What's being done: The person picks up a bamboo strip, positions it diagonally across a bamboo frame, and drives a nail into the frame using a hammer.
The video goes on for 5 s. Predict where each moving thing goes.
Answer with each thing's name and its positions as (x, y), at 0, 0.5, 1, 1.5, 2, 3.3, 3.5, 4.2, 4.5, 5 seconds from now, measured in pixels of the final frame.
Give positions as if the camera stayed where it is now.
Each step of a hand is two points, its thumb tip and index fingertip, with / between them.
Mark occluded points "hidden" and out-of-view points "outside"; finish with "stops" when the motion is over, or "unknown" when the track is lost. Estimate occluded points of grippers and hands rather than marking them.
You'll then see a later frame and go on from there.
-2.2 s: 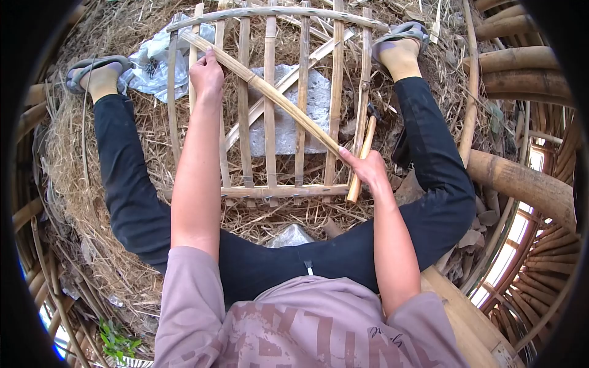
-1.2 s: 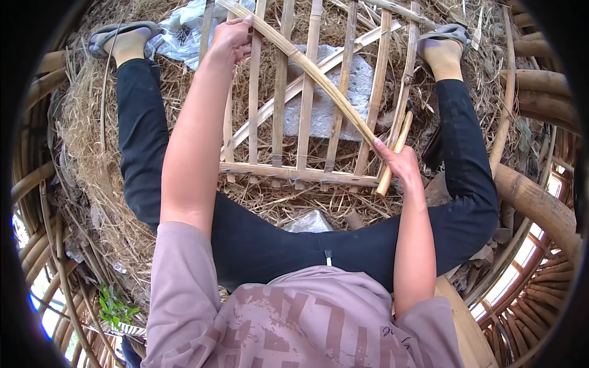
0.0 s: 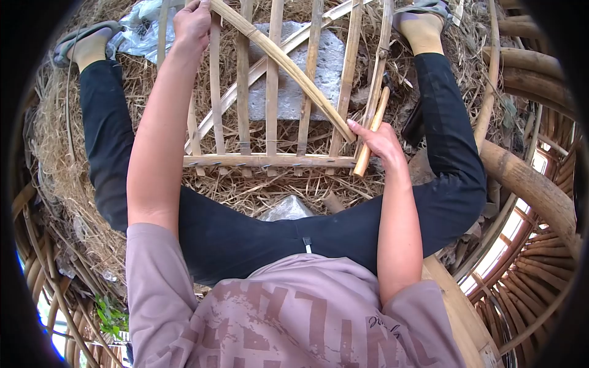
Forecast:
long flat bamboo strip: (271, 50) (268, 42) (267, 46) (269, 56) (272, 56) (269, 53) (268, 53) (288, 72) (312, 51) (256, 35)
hammer with wooden handle: (375, 125) (376, 123) (376, 124) (375, 125) (375, 125) (376, 122) (376, 122) (384, 123) (404, 118) (419, 113)
left hand: (201, 0)/outside outside outside outside outside outside/(217, 3) outside/(216, 2) (292, 86)/(313, 74) (311, 60)/(337, 51) outside
right hand: (348, 123)/(360, 137) (346, 133)/(360, 134) (348, 124)/(360, 133) (348, 123)/(360, 132) (346, 127)/(361, 134) (345, 136)/(361, 136) (344, 140)/(362, 137) (372, 123)/(376, 130) (397, 116)/(404, 121) (407, 111)/(408, 117)

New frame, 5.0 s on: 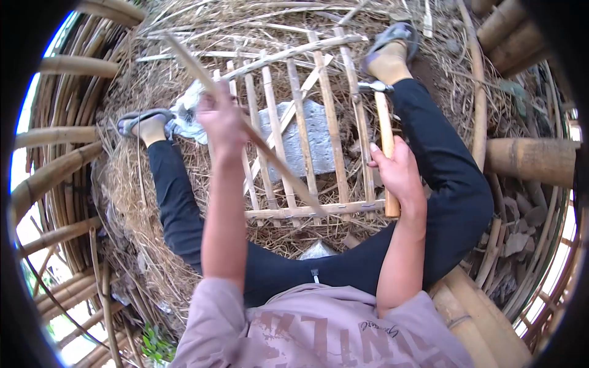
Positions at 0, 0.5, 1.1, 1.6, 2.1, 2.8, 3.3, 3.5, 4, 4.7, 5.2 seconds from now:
long flat bamboo strip: (244, 127) (280, 126) (280, 127) (287, 128) (282, 134) (279, 136) (277, 137) (277, 135) stops
hammer with wooden handle: (387, 143) (363, 145) (353, 152) (368, 137) (379, 112) (373, 123) stops
left hand: (220, 80)/(223, 88) (263, 101)/(265, 109) (244, 100)/(233, 109) (249, 97)/(239, 102) (237, 101)/(238, 109) (238, 103)/(238, 112) (234, 102)/(234, 108) (234, 101)/(237, 105) (233, 102)/(235, 104) stops
right hand: (371, 145)/(380, 150) (347, 176)/(371, 161) (349, 169)/(363, 167) (357, 148)/(366, 150) (372, 119)/(385, 119) (346, 196)/(353, 186) (347, 195)/(353, 188) stops

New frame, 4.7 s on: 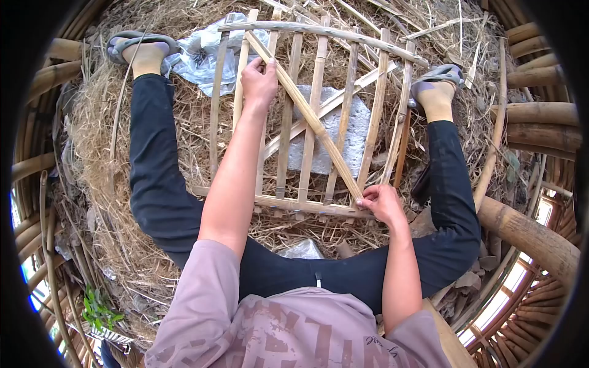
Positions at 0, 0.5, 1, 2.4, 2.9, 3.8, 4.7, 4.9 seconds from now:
long flat bamboo strip: (308, 114) (309, 114) (311, 118) (309, 116) (309, 116) (308, 120) (303, 107) (295, 87)
slatted bamboo frame: (311, 114) (311, 114) (311, 114) (311, 114) (311, 114) (310, 122) (305, 109) (295, 90)
left hand: (272, 60)/(270, 60) (270, 59)/(269, 59) (272, 57)/(273, 63) (272, 58)/(272, 61) (271, 57)/(271, 61) (274, 57)/(274, 60) (260, 43)/(257, 46) (250, 25)/(246, 29)
right hand: (360, 202)/(364, 196) (360, 202)/(363, 195) (359, 202)/(362, 197) (356, 199)/(357, 199) (355, 200)/(357, 197) (349, 206)/(353, 206) (352, 195)/(356, 194) (347, 172)/(351, 170)

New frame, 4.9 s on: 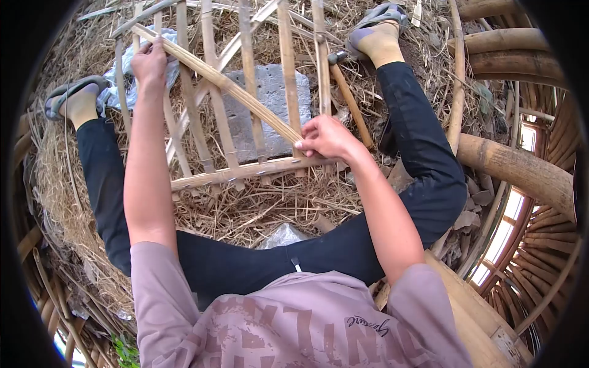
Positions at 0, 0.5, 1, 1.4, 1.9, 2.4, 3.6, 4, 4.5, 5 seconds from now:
long flat bamboo strip: (217, 79) (210, 77) (226, 77) (233, 73) (236, 75) (235, 78) (231, 78) stops
left hand: (160, 34)/(159, 39) (158, 40)/(157, 46) (177, 31)/(173, 35) (124, 48)/(120, 53) (129, 92)/(123, 92) (120, 94)/(119, 94) (285, 120)/(286, 116) (281, 110)/(283, 107) (285, 115)/(287, 111) (283, 116)/(285, 113)
right hand: (298, 147)/(302, 143) (288, 139)/(294, 136) (296, 153)/(300, 152) (296, 154)/(302, 153) (296, 154)/(300, 153) (295, 153)/(299, 153) (297, 149)/(304, 146) (295, 148)/(302, 147) (294, 150)/(302, 146) (297, 172)/(306, 147)

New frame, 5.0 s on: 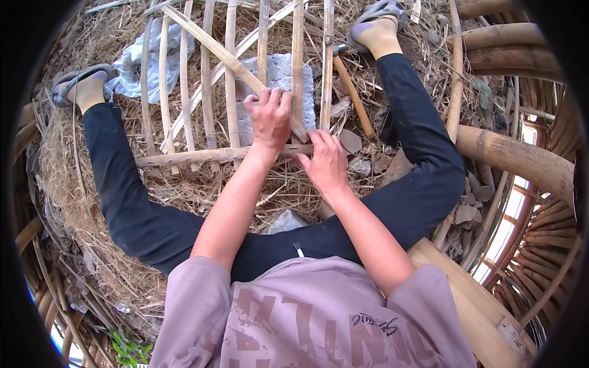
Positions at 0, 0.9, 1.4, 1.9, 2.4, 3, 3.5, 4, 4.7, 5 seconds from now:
small metal nail: hidden hidden hidden hidden hidden hidden hidden (288, 97) (288, 122) (288, 118)
left hand: (287, 101)/(290, 99) (285, 102)/(287, 99) (286, 101)/(288, 95) (286, 99)/(288, 98) (287, 98)/(287, 96) (286, 99)/(288, 98) (286, 99)/(288, 96) (288, 99)/(286, 95) (286, 123)/(284, 116) (286, 121)/(285, 114)
right hand: (300, 155)/(309, 131) (299, 156)/(307, 131) (307, 144)/(309, 131) (305, 143)/(308, 132) (303, 142)/(307, 131) stops

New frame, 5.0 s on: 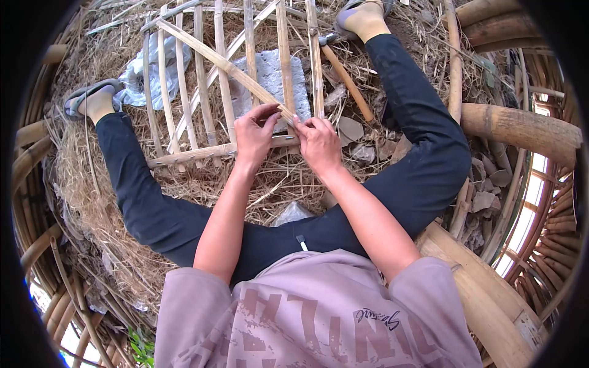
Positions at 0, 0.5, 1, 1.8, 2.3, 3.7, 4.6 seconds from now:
hammer with wooden handle: (347, 79) (347, 79) (347, 79) (347, 79) (347, 79) (339, 65) (370, 59)
small metal nail: (280, 109) (289, 115) (291, 117) (293, 115) (293, 115) hidden hidden
left hand: (278, 112)/(277, 106) (285, 117)/(283, 111) (288, 120)/(287, 115) (289, 119)/(289, 114) (289, 118)/(290, 113) (290, 122)/(291, 118) (289, 123)/(291, 118)
right hand: (299, 127)/(294, 123) (299, 127)/(295, 122) (299, 128)/(296, 123) (301, 129)/(297, 121) (300, 127)/(297, 123) (334, 81)/(343, 78) (363, 79)/(364, 78)

